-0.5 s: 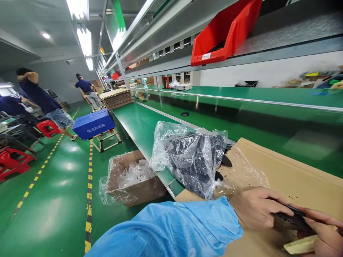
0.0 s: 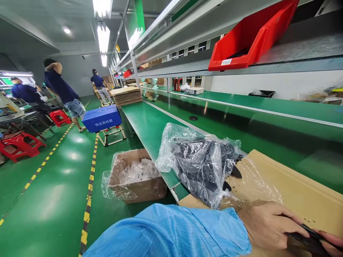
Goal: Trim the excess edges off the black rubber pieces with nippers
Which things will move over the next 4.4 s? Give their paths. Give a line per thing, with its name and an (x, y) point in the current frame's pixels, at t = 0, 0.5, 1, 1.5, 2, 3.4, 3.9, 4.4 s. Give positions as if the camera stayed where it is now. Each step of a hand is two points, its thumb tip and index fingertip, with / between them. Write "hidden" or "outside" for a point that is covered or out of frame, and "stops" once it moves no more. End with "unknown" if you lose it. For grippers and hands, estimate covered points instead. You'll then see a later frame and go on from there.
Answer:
black rubber piece: hidden (306, 246) (255, 209) (260, 201) (243, 150) hidden (213, 131) (213, 131)
black curved rubber piece: hidden outside outside outside outside outside outside (319, 229)

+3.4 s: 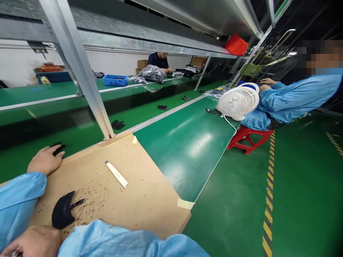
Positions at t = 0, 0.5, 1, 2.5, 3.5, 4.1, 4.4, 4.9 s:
metal nippers: hidden hidden hidden (3, 251) outside (2, 250) (13, 237) outside
black curved rubber piece: (57, 148) outside outside outside outside outside outside outside
left hand: (67, 146)/(59, 146) (5, 176)/outside outside outside outside outside outside outside

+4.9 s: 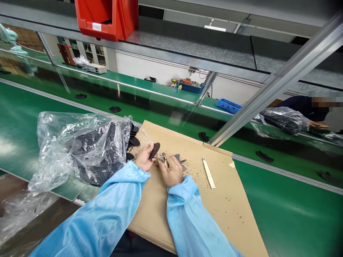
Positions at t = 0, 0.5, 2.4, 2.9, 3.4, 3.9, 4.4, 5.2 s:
metal nippers: (163, 158) (159, 160) (130, 138) (162, 135) (178, 164) (179, 161) stops
black curved rubber piece: (154, 150) (154, 152) hidden hidden (162, 153) stops
black oval pad: hidden hidden hidden (162, 135) (169, 158) (166, 151) (166, 153) (164, 151)
right hand: (161, 160)/(162, 154) (157, 163)/(158, 155) (135, 142)/(132, 139) (155, 138)/(156, 135) (177, 162)/(174, 159) (172, 158)/(173, 155) stops

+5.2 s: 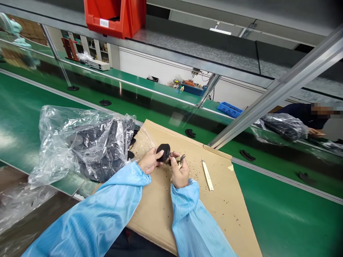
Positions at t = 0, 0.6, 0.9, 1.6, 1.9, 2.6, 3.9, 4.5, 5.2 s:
metal nippers: (180, 161) (176, 164) (179, 161) (182, 164) (202, 166) (180, 161) (169, 162) (174, 161) (168, 164)
black curved rubber piece: (163, 152) (167, 157) (160, 149) (142, 112) stops
black curved rubber piece: hidden hidden hidden (192, 165) (184, 162) (166, 157) (159, 153) (161, 149) (158, 154)
black oval pad: (163, 151) (168, 155) (160, 149) (142, 112) stops
left hand: (166, 151)/(164, 149) (168, 153)/(168, 154) (162, 148)/(158, 142) (174, 135)/(175, 129) (186, 165)/(189, 163) (165, 149)/(162, 149) (162, 143)/(159, 144) (163, 149)/(159, 144) (161, 144)/(158, 147)
right hand: (172, 159)/(173, 154) (171, 160)/(171, 156) (174, 158)/(175, 155) (179, 160)/(178, 157) (199, 160)/(198, 158) (177, 159)/(177, 155) (170, 163)/(168, 159) (172, 161)/(170, 157) (166, 165)/(163, 160)

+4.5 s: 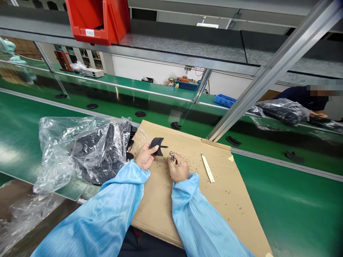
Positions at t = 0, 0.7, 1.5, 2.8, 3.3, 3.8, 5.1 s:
metal nippers: (173, 157) (167, 161) (162, 164) (178, 145) (167, 140) (156, 135) (175, 153)
black curved rubber piece: (157, 146) (154, 152) (155, 158) (153, 144) (153, 146) (153, 147) (159, 150)
black oval pad: hidden hidden hidden hidden hidden (146, 134) (161, 147)
left hand: (160, 147)/(156, 142) (158, 142)/(155, 146) (162, 147)/(160, 149) (158, 143)/(155, 142) unknown
right hand: (171, 157)/(169, 154) (165, 162)/(161, 158) (161, 166)/(156, 162) (170, 146)/(171, 144) (133, 145)/(130, 144) (153, 136)/(151, 132) (168, 150)/(169, 148)

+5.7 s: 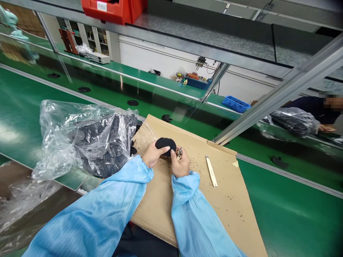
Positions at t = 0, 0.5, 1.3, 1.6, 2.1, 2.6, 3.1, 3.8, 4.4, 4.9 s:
metal nippers: (180, 153) (180, 153) (180, 154) (177, 157) (179, 156) (182, 141) (150, 99) (160, 113) (173, 146) (185, 160)
black curved rubber piece: (166, 148) (166, 149) (166, 149) (166, 148) (168, 147) (170, 141) (154, 124) (138, 106) stops
black oval pad: (166, 145) (167, 147) (166, 147) (166, 147) (168, 146) (170, 141) (154, 124) (138, 106) stops
black curved rubber piece: (167, 118) (167, 118) (167, 118) (167, 118) (167, 118) (167, 118) (159, 115) (154, 113) (152, 136) (167, 149)
left hand: (171, 148)/(169, 141) (171, 151)/(170, 143) (169, 145)/(167, 143) (168, 142)/(168, 149) (167, 143)/(166, 143) (164, 138)/(159, 137) (163, 138)/(160, 139) (162, 142)/(161, 139) (167, 138)/(168, 139) (167, 144)/(165, 143)
right hand: (172, 150)/(173, 147) (172, 150)/(173, 148) (172, 150)/(172, 147) (170, 152)/(170, 149) (173, 151)/(172, 147) (173, 139)/(173, 139) (150, 102)/(150, 97) (160, 116)/(162, 115) (170, 145)/(170, 143) (182, 162)/(184, 151)

